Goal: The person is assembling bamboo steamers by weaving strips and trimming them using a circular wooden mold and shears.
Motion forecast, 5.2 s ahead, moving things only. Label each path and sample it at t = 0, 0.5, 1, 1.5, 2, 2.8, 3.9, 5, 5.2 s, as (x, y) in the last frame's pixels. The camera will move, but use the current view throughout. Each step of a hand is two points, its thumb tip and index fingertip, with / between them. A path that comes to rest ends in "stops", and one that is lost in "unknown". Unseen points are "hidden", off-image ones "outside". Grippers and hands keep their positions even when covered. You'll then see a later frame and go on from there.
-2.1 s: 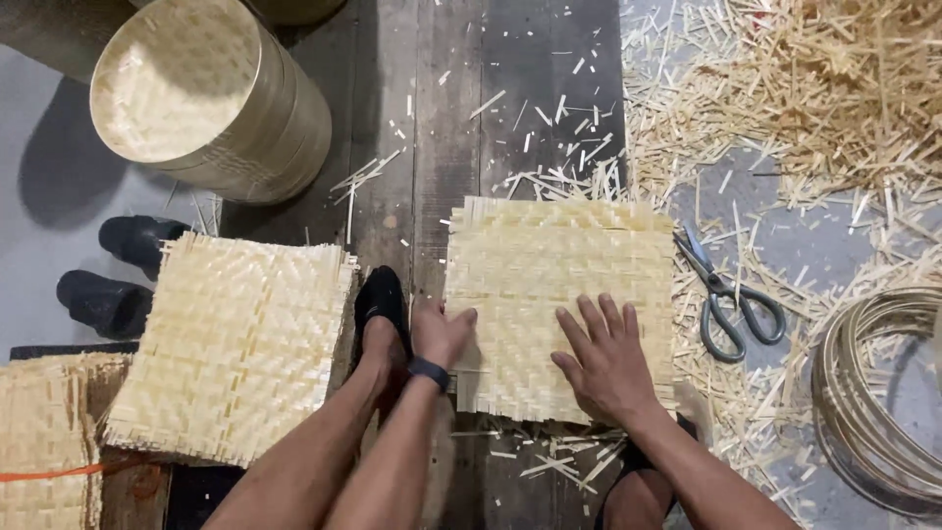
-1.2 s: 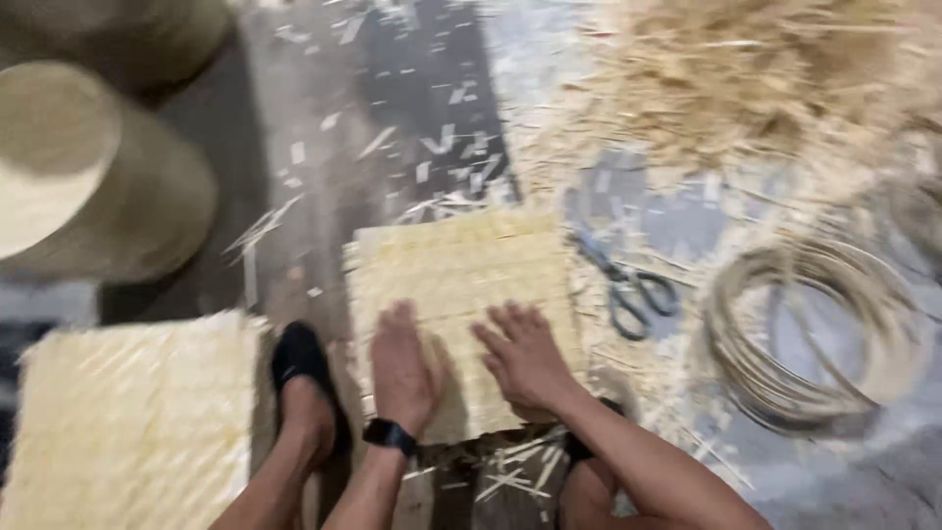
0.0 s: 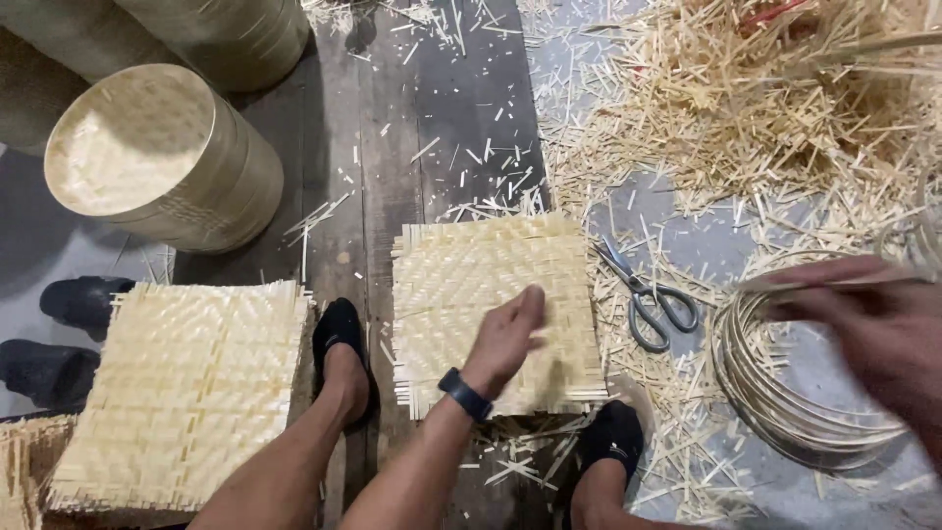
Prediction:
woven bamboo mat: (496, 314) (496, 314) (496, 314) (496, 314) (496, 314) (496, 314) (509, 296) (513, 329) (508, 312)
thin bamboo hoop: (876, 169) (496, 295) (491, 317) (485, 311) (491, 315) (497, 319) (506, 308) (513, 330) (508, 311)
left hand: (539, 299)/(515, 285) (392, 301)/(392, 286) (383, 298)/(391, 309) (379, 297)/(391, 297) (406, 323)/(400, 307) (415, 318)/(410, 314) (488, 223)/(487, 219) (492, 232)/(486, 242) (473, 227)/(467, 235)
right hand: (760, 315)/(747, 321) (584, 268)/(589, 253) (576, 270)/(569, 258) (572, 283)/(571, 266) (567, 304)/(576, 288) (577, 309)/(582, 307) (475, 387)/(468, 343) (567, 248)/(569, 263) (508, 217)/(511, 204)

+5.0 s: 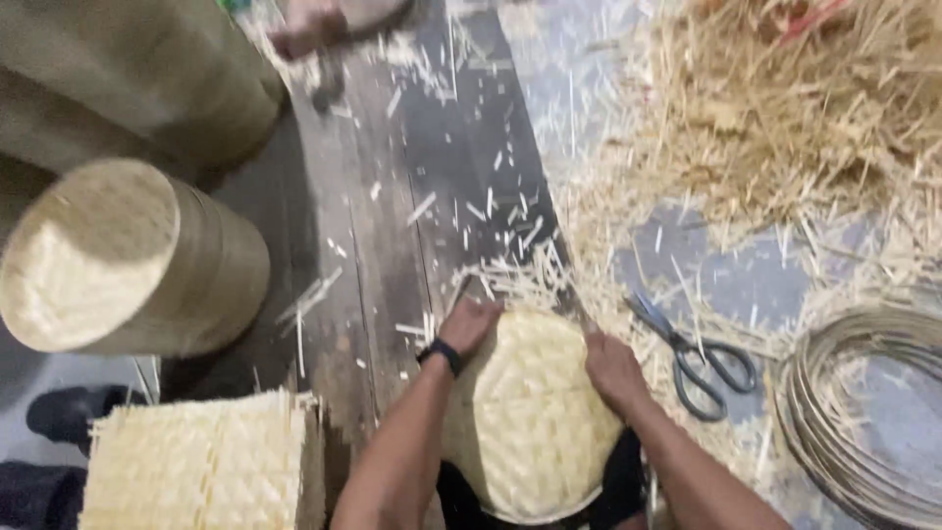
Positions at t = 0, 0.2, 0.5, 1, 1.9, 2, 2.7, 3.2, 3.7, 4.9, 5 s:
woven bamboo mat: (536, 412) (528, 405) (515, 396) (528, 405) (532, 386) (531, 376) (546, 411) (549, 432) (542, 410) (534, 420) (535, 421)
thin bamboo hoop: (536, 415) (528, 405) (520, 395) (531, 404) (531, 383) (529, 374) (542, 407) (547, 429) (538, 407) (529, 418) (530, 419)
large metal shears: (683, 347) (683, 347) (683, 347) (683, 347) (683, 347) (683, 347) (678, 323) (692, 401) (649, 358) (630, 352) (630, 352)
round wooden mold: hidden hidden hidden hidden hidden hidden (545, 402) (546, 427) (538, 406) (529, 415) (530, 416)
left hand: (500, 299)/(494, 306) (477, 301)/(471, 306) (433, 331)/(434, 354) (432, 334)/(435, 337) (413, 369)/(439, 375) (405, 370)/(430, 376) (514, 377)/(470, 372) (593, 391)/(522, 354) (594, 424)/(555, 359) (542, 463)/(559, 395) (573, 445)/(541, 376)
right hand: (590, 317)/(593, 327) (517, 299)/(519, 281) (466, 299)/(469, 312) (483, 508)/(461, 470) (619, 340)/(608, 352) (627, 334)/(603, 349) (687, 370)/(696, 350) (687, 419)/(695, 408) (657, 384)/(676, 373) (649, 366)/(665, 359) (647, 373)/(665, 358)

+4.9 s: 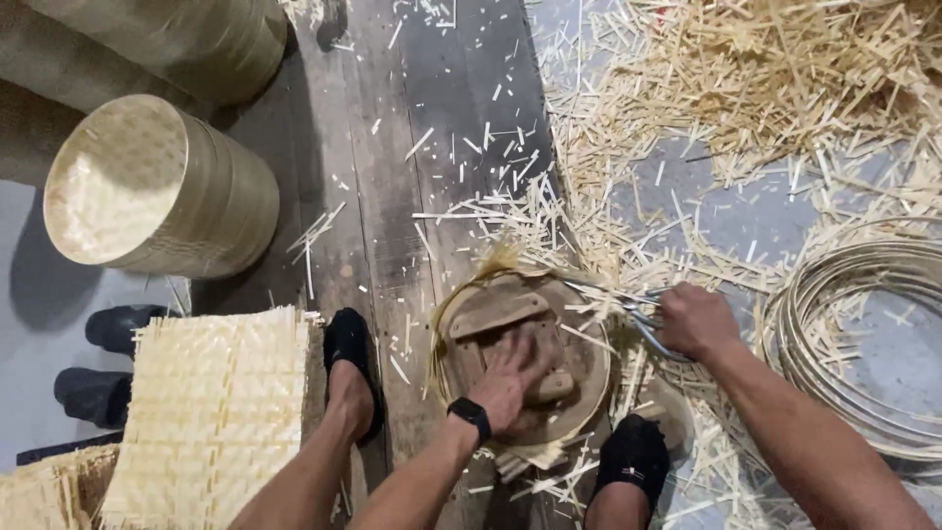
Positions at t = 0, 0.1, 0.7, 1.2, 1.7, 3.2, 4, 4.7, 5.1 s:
large metal shears: (633, 305) (632, 304) (600, 292) (599, 293) (613, 311) (613, 308) (630, 305) (588, 294) (696, 340)
left hand: (533, 403)/(552, 341) (563, 388)/(536, 322) (569, 409)/(540, 338) (529, 397)/(546, 355) (572, 371)/(518, 312) (578, 393)/(530, 333) (538, 425)/(543, 354) (506, 444)/(542, 375) (512, 442)/(544, 377)
right hand: (648, 318)/(666, 312) (645, 324)/(666, 311) (624, 310)/(649, 305) (625, 312)/(649, 305) (624, 318)/(643, 312) (621, 327)/(648, 311) (638, 329)/(654, 318) (605, 315)/(632, 299) (688, 340)/(704, 347)

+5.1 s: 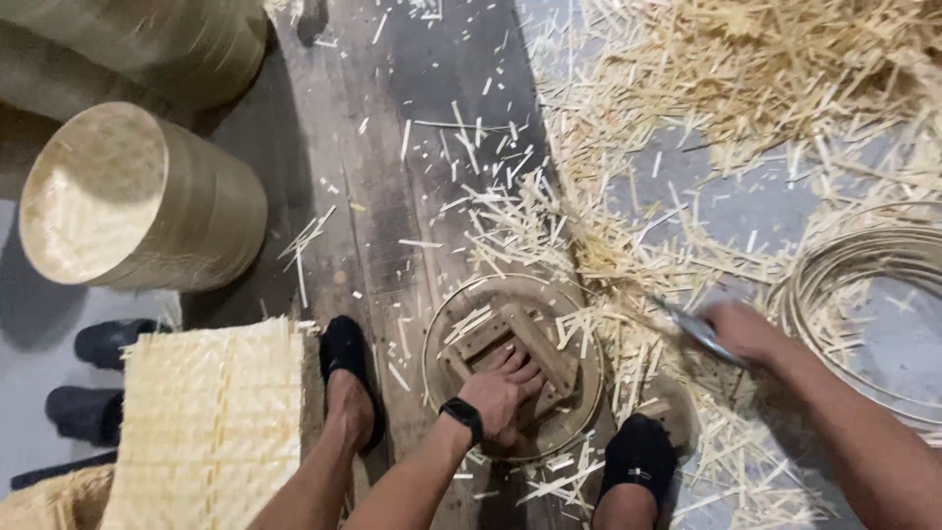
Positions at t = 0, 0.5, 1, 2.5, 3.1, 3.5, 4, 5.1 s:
thin bamboo hoop: (512, 367) (517, 365) (515, 360) (509, 374) (525, 357) (528, 359) (529, 384) (421, 305)
large metal shears: (692, 327) (702, 248) (688, 288) stops
round wooden mold: (512, 367) (510, 366) (514, 368) (506, 374) (525, 354) (527, 358) (528, 388) (618, 372)
left hand: (512, 440)/(541, 373) (535, 378)/(524, 366) (555, 277)/(543, 278) (434, 324)/(428, 329) (482, 428)/(477, 430) (468, 411)/(458, 406) (482, 283)/(472, 295) (327, 312)/(356, 334)
right hand: (683, 328)/(700, 334) (686, 267)/(719, 284) (591, 348)/(597, 354) (592, 396)/(597, 386) (607, 386)/(611, 385) (612, 388)/(617, 389) (599, 397)/(611, 383) (661, 375)/(622, 367)

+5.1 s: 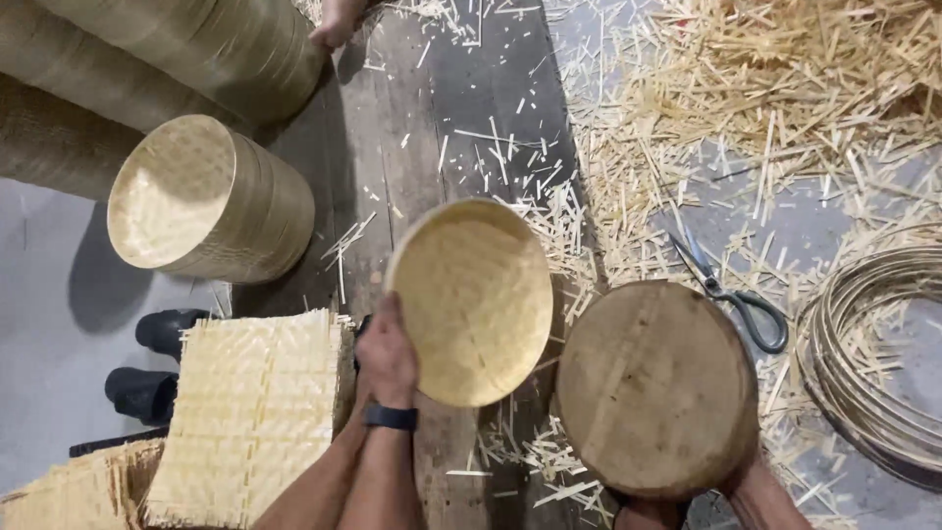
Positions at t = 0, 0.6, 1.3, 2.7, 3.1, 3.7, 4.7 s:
woven bamboo mat: (471, 302) (546, 352) (561, 309) (222, 191) (230, 201) stops
thin bamboo hoop: (471, 302) (550, 351) (562, 308) (216, 190) (223, 207) stops
round wooden mold: (656, 387) (649, 368) (649, 368) (649, 368) (649, 368) (649, 368) hidden
woven bamboo mat: (253, 420) (253, 420) (253, 420) (253, 420) (253, 420) (220, 369) (582, 361)
left hand: (390, 301)/(411, 325) (444, 291)/(460, 324) (616, 401)/(615, 370) (256, 250)/(262, 231) (325, 349)/(288, 299) (239, 428)/(239, 438) (495, 360)/(484, 360)
right hand: (699, 387)/(660, 378) (666, 354)/(682, 343) (709, 369)/(694, 377) unknown

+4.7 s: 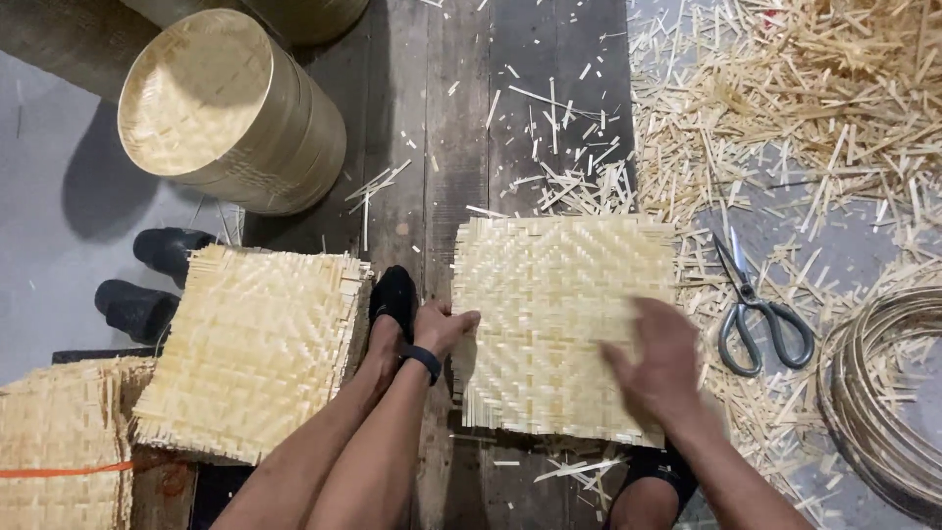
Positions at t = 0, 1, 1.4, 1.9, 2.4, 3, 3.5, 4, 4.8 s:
thin bamboo hoop: hidden hidden hidden outside (922, 334) (711, 471) (572, 206) (577, 301) (556, 315)
left hand: (475, 314)/(463, 313) (487, 308)/(445, 272) (574, 363)/(528, 289) (576, 359)/(531, 284) (691, 327)/(687, 259) (588, 239)/(590, 335) (436, 233)/(460, 249) (433, 225)/(442, 252) (465, 301)/(464, 284)
right hand: (602, 346)/(634, 304) (557, 348)/(563, 305) (678, 324)/(680, 301) (845, 411)/(850, 416) outside (603, 332)/(657, 317) (744, 161)/(743, 106) (719, 253)/(703, 215) (650, 314)/(649, 279)

